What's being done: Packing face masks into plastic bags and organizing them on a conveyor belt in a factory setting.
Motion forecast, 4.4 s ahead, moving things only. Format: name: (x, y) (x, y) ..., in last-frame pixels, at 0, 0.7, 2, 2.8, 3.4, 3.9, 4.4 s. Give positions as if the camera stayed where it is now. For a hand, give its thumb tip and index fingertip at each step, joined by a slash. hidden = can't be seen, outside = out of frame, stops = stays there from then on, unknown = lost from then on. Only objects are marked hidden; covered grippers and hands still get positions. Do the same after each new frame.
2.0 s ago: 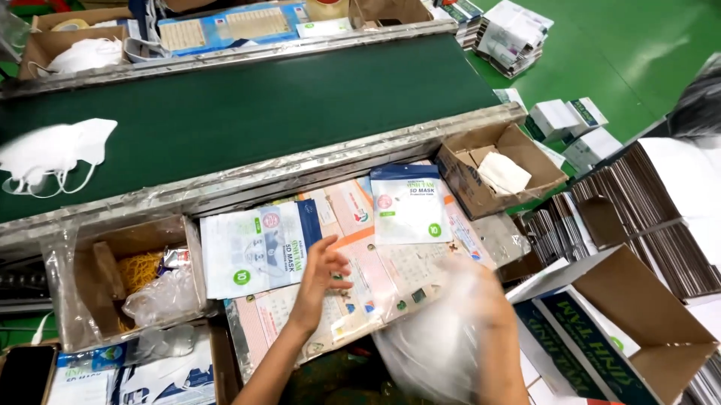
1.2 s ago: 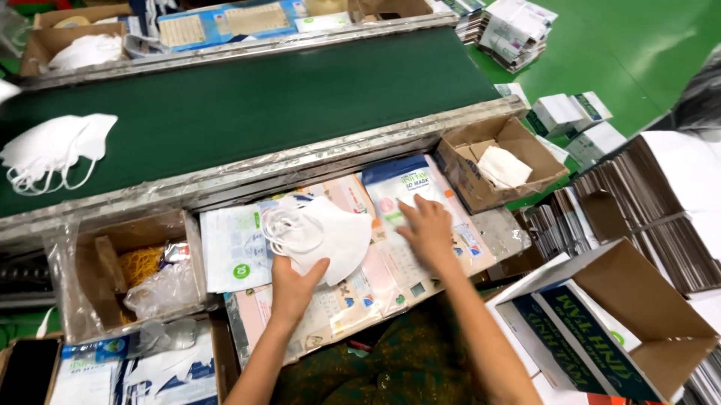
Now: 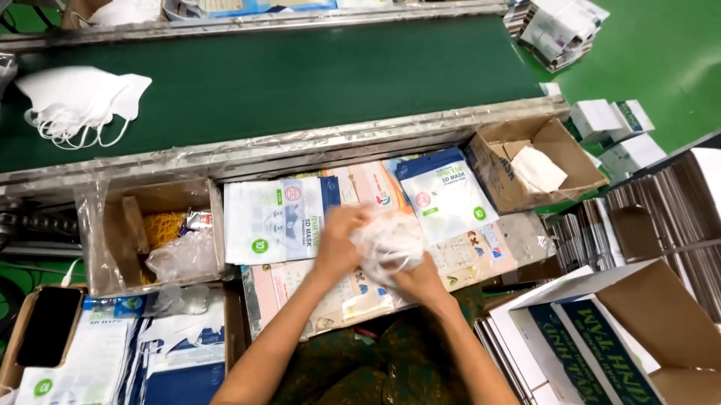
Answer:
stack of white face masks: (81, 98) (81, 98) (81, 98) (190, 81) (382, 184) (459, 246) (388, 283)
white and blue mask bag: (281, 219) (321, 226) (422, 274) (436, 202) (443, 197) stops
left hand: (377, 241)/(373, 211) (360, 231)/(365, 220) (422, 257)/(416, 252) (276, 101)/(219, 47) (359, 192)/(365, 165) (366, 252)/(364, 225) (384, 293)/(382, 261)
right hand: (390, 269)/(388, 246) (392, 248)/(402, 230) (436, 265)/(441, 258) (448, 207)/(474, 173) (423, 209)/(444, 155) (454, 237)/(467, 221) (397, 277)/(424, 237)

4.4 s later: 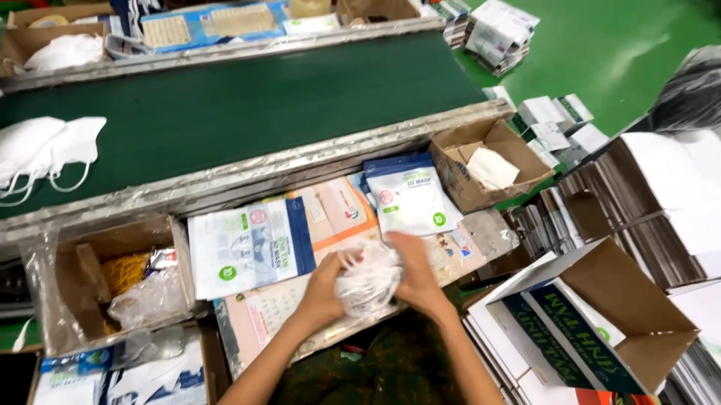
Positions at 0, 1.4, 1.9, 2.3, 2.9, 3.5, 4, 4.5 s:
stack of white face masks: (367, 278) (370, 247) hidden hidden hidden hidden hidden hidden
stack of white face masks: (47, 149) (47, 149) (47, 149) (47, 149) (47, 149) (47, 149) (141, 116) (265, 115)
white and blue mask bag: (250, 247) (306, 245) (343, 249) (369, 278) (386, 286) (378, 261) (408, 191) (411, 196)
left hand: (368, 291)/(362, 261) (339, 246)/(342, 239) (389, 266)/(381, 254) (388, 274)/(387, 249) (402, 271)/(398, 263) (378, 225)/(380, 223) (240, 109)/(161, 54) (256, 136)/(252, 124)
right hand: (379, 275)/(401, 233) (361, 255)/(366, 240) (383, 268)/(382, 255) (389, 279)/(389, 266) (409, 270)/(411, 262) (409, 252)/(430, 222) (415, 206)/(432, 180) (395, 219)/(407, 192)

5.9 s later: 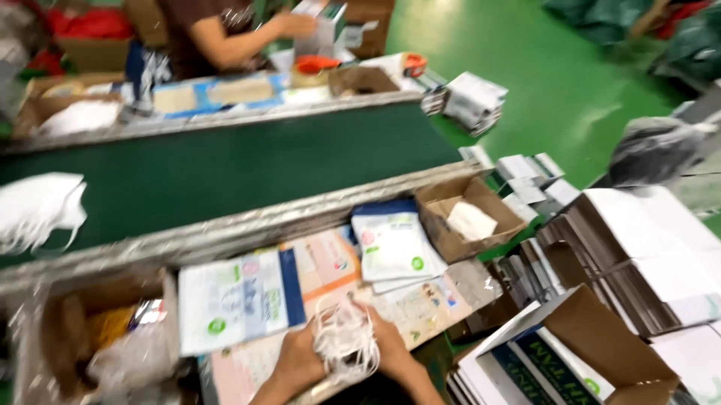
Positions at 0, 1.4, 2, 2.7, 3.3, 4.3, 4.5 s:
stack of white face masks: (345, 335) (373, 299) hidden hidden hidden hidden hidden
white and blue mask bag: (241, 299) (297, 292) (353, 328) (373, 347) (373, 264) (405, 244) (405, 244)
left hand: (346, 350)/(339, 309) (333, 294)/(332, 280) (381, 330)/(368, 276) (383, 322)/(381, 315) (328, 244)/(322, 232) (300, 263)/(312, 269) (292, 247)/(278, 267)
right hand: (349, 344)/(352, 300) (366, 310)/(370, 296) (383, 336)/(386, 330) (388, 326)/(397, 315) (382, 270)/(422, 226) (330, 312)/(330, 300) (335, 315)/(335, 302)

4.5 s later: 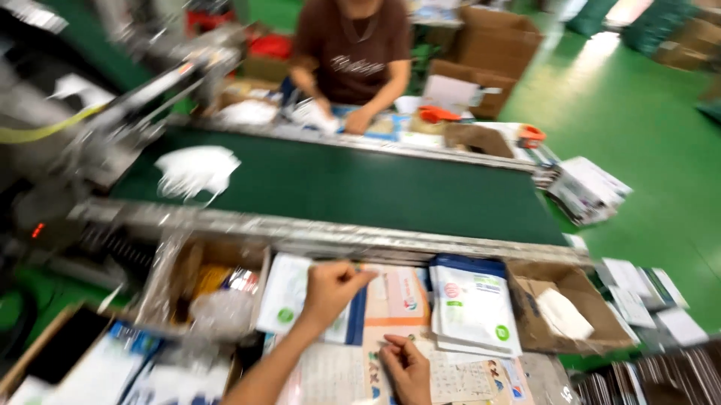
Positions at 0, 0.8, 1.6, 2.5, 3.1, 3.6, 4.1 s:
stack of white face masks: (197, 170) (197, 170) (197, 170) (259, 176) (408, 326) (449, 364) (415, 395)
left hand: (371, 272)/(353, 286) (316, 235)/(311, 215) (335, 246)/(334, 248) (280, 194)/(263, 169) (404, 320)/(403, 297) (407, 387)/(409, 343) outside/(399, 341)
right hand: (383, 352)/(386, 339) (396, 374)/(399, 360) (396, 375)/(397, 363) (396, 369)/(399, 359) (428, 321)/(438, 291) (472, 358)/(486, 347) outside/(433, 367)

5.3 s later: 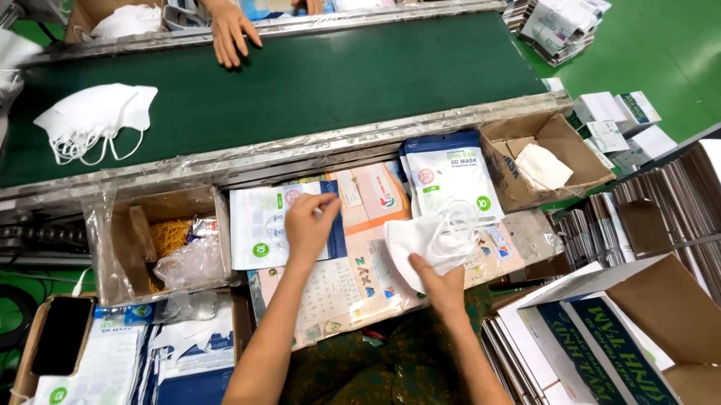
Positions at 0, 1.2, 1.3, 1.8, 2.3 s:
white and blue mask bag: (282, 224) (394, 273) (406, 279) (421, 272) (435, 260)
left hand: (347, 211)/(342, 205) (418, 269)/(419, 240) (422, 268)/(419, 226) (431, 266)/(432, 248) (442, 241)/(444, 231)
right hand: (410, 257)/(417, 242) (420, 278)/(420, 269) (425, 280)/(428, 274) (446, 272)/(443, 259) (457, 245)/(463, 237)

